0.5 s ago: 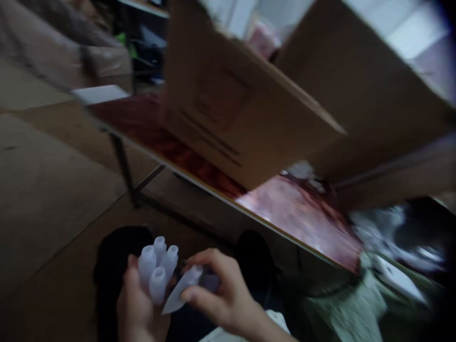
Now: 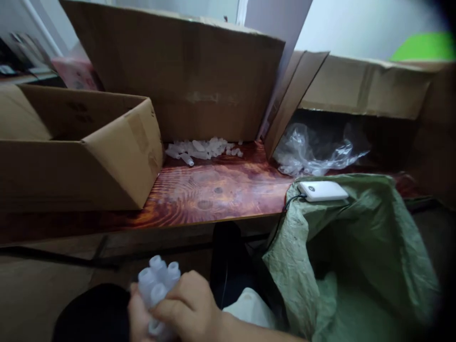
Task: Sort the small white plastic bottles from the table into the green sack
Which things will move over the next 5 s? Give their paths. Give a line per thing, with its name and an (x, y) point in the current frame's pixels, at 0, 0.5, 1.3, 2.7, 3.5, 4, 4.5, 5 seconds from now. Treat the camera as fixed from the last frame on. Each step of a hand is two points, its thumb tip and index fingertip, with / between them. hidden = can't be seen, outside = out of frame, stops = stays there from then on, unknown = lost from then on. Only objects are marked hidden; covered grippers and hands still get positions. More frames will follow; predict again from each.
bunch of small white plastic bottles: (158, 283) (219, 279) (200, 230) (161, 193) (184, 196) (189, 197) (196, 199) (198, 205)
handful of small clear caps: hidden hidden hidden hidden (230, 151) (236, 152) (213, 163) hidden
left hand: (153, 274)/(167, 279) (201, 261)/(206, 246) (194, 210)/(192, 208) unknown
right hand: outside/(154, 316) (227, 303)/(232, 289) (195, 241)/(193, 210) (167, 208)/(170, 203) (223, 149)/(226, 147) (232, 147)/(234, 150) (204, 170)/(201, 167) (201, 180)/(209, 182)

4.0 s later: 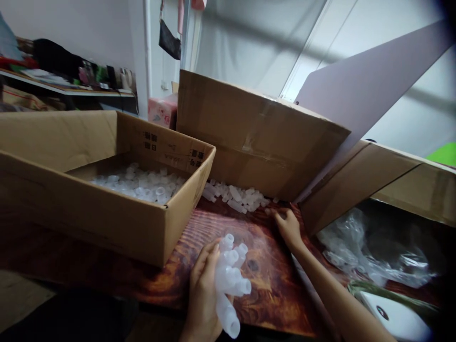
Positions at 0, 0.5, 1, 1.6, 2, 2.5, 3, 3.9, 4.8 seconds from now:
bunch of small white plastic bottles: (229, 276) (242, 288) (245, 304) (246, 304) (245, 307) (240, 300) (241, 302) (243, 310) (236, 292)
handful of small clear caps: (276, 215) (275, 245) hidden hidden hidden (269, 277) hidden hidden (278, 305)
left hand: (218, 245)/(220, 240) (235, 252)/(236, 249) (246, 264)/(248, 260) (245, 264)/(251, 263) (244, 263)/(248, 261) (234, 255)/(238, 256) (236, 258)/(241, 258) (241, 262)/(246, 264) (225, 253)/(232, 250)
right hand: (273, 207)/(273, 210) (261, 250)/(254, 240) (258, 267)/(259, 264) (274, 279)/(260, 259) (254, 267)/(267, 280) (263, 288)/(262, 277) (271, 289)/(261, 286) (282, 314)/(272, 287) (268, 284)/(271, 292)

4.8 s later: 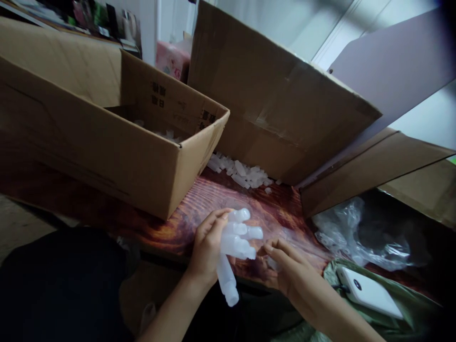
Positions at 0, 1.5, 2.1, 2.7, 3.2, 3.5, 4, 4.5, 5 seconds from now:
bunch of small white plastic bottles: (234, 247) (234, 247) (233, 248) (235, 251) (233, 248) (234, 249) (234, 235) (235, 237) (236, 240)
handful of small clear caps: hidden hidden hidden hidden hidden hidden hidden (268, 188) (268, 205)
right hand: (266, 245)/(266, 252) (272, 267)/(249, 261) (254, 299)/(253, 252) (262, 300)/(255, 255) (253, 263)/(245, 250) (255, 259)/(256, 260) (274, 175)/(275, 173) (266, 188)/(268, 187) (262, 203)/(269, 208)

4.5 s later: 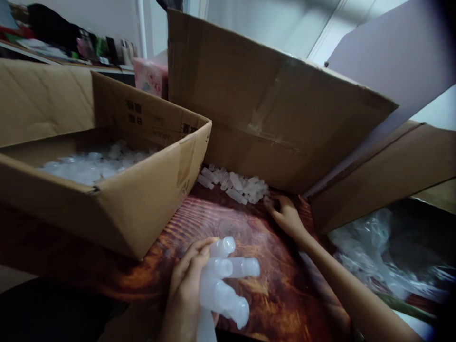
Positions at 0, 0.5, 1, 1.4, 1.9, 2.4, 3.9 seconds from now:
bunch of small white plastic bottles: (221, 285) (221, 292) (223, 297) (225, 301) (229, 299) (229, 302) (230, 306)
handful of small clear caps: (269, 201) (269, 226) (282, 242) (275, 254) (275, 287) (280, 291) hidden
right hand: (267, 203)/(270, 200) (262, 225)/(271, 229) (283, 220)/(278, 224) (277, 249)/(262, 232) (243, 283)/(242, 267) (246, 292)/(246, 282) (241, 272)/(263, 309)

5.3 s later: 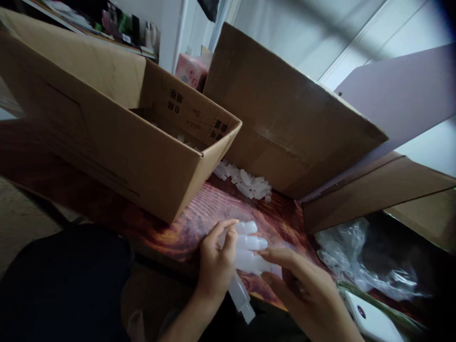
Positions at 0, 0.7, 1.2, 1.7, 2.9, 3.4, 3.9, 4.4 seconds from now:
bunch of small white plastic bottles: (246, 259) (246, 261) (246, 262) (246, 261) (245, 258) (248, 262) (252, 269) (289, 298)
left hand: (232, 226)/(239, 223) (234, 228)/(241, 225) (235, 228)/(242, 225) (234, 227)/(240, 225) (229, 229)/(233, 224) (234, 235)/(237, 226) (240, 241)/(242, 232) (284, 263)/(279, 249)
right hand: (268, 272)/(263, 261) (265, 266)/(271, 273) (270, 267)/(274, 267) (267, 271)/(264, 264) (257, 327)/(254, 309) (259, 337)/(258, 314) outside/(262, 325) outside

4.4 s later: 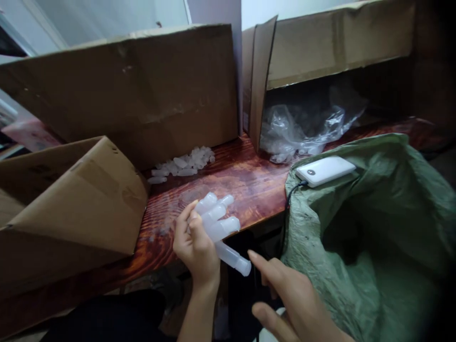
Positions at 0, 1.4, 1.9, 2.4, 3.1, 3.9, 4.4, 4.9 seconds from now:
small white plastic bottle: (187, 172) (187, 172) (187, 172) (185, 171) (171, 209) (186, 219) (179, 234) (178, 228)
small white plastic bottle: (157, 180) (157, 180) (157, 180) (157, 180) (157, 184) (156, 188) (176, 209) (161, 204)
left hand: (193, 213)/(197, 203) (415, 197)/(406, 198) unknown
right hand: (256, 299)/(249, 254) (412, 273)/(396, 266) unknown

